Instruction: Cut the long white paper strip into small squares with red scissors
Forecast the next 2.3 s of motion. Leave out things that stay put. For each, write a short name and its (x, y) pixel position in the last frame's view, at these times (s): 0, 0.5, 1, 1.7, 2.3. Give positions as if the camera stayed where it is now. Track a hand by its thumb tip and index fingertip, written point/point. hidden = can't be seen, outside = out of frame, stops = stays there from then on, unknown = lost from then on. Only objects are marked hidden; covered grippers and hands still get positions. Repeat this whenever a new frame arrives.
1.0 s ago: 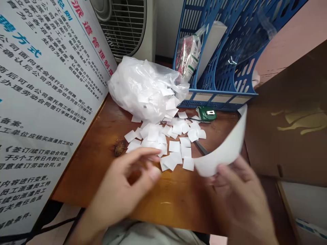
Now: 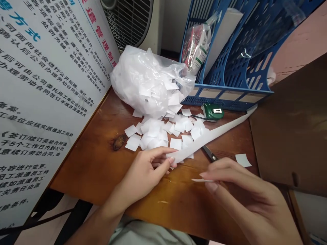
long white paper strip: (215, 134) (213, 137) (219, 138) (221, 138) (228, 147)
small white paper square: (201, 180) (173, 162) (178, 162) (186, 163) (187, 165)
left hand: (175, 160)/(179, 153) (178, 167)/(188, 158) (177, 169)/(180, 145) (187, 165)/(188, 168) (188, 165)/(188, 170)
right hand: (202, 179)/(197, 178) (182, 163)/(173, 163) (183, 164)/(175, 163) (187, 160)/(185, 159) (208, 164)/(202, 151)

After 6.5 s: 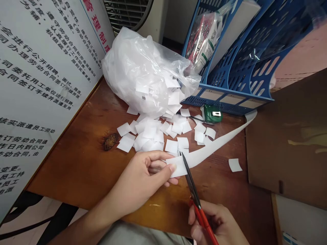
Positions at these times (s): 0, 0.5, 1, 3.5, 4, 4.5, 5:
red-handled scissors: hidden (206, 200) (212, 189) (219, 181) stops
long white paper strip: (217, 144) (235, 106) (235, 106) (235, 106) (233, 112) (232, 165) (257, 206)
small white paper square: (177, 167) (172, 163) (177, 153) (175, 189) hidden hidden hidden
left hand: (180, 168)/(177, 163) (174, 162)/(171, 155) (178, 148)/(176, 151) (172, 178)/(179, 178) (174, 154)/(175, 136) (201, 191)/(191, 195) outside/(160, 234)

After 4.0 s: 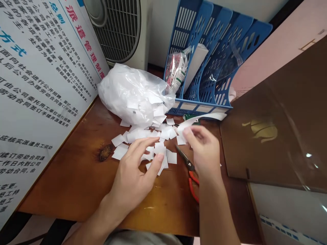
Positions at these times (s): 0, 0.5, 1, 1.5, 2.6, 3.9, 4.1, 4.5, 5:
long white paper strip: (199, 119) (199, 156) (219, 183) (185, 163) (215, 195) (208, 173) (210, 172) (222, 181) (187, 138)
left hand: (160, 154)/(160, 140) (180, 178)/(175, 186) outside/(153, 227) (178, 180)/(175, 198) (143, 236)/(146, 225) (167, 187)/(159, 203) (166, 187)/(154, 202) (153, 190)/(147, 206) (151, 159)/(151, 159)
right hand: (184, 131)/(185, 132) (187, 237)/(170, 210) (239, 155)/(226, 150) (158, 224)/(154, 218) (248, 177)/(240, 183) (218, 171)/(203, 162) (206, 166)/(204, 165) (262, 168)/(253, 162) (158, 168)/(157, 163)

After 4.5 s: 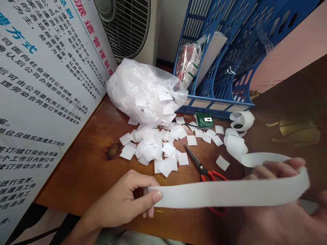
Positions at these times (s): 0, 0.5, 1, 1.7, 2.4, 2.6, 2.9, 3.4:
long white paper strip: (245, 193) (201, 139) (208, 146) (217, 161) (215, 158) (215, 158) (214, 163) (213, 158)
small white paper square: hidden hidden (202, 208) (173, 183) (173, 180) (174, 180) (170, 181) (167, 175)
left hand: (162, 195)/(156, 211) (160, 161)/(160, 160) (171, 176)/(171, 179) (173, 187)/(180, 186) (173, 181)/(181, 181) (172, 179)/(179, 180) (169, 180)/(178, 177) (171, 174)/(175, 173)
right hand: (299, 180)/(285, 171) (166, 170)/(166, 164) (222, 230)/(203, 206) (178, 186)/(178, 177) (177, 181)/(178, 174) (178, 180)/(187, 177) (177, 185)/(180, 185) (191, 188)/(192, 187)

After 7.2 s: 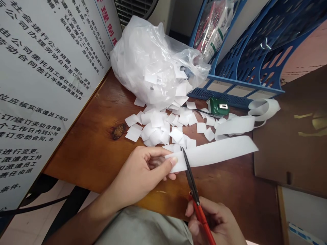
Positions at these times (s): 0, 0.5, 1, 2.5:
red-handled scissors: hidden (219, 194) (259, 189) (214, 161)
long white paper strip: (230, 148) (238, 123) (238, 123) (228, 134)
small white paper square: (176, 162) (166, 148) (167, 136) (194, 171)
left hand: (179, 159)/(182, 163) (167, 150)/(166, 144) (164, 134)/(162, 133) (202, 179)/(193, 165)

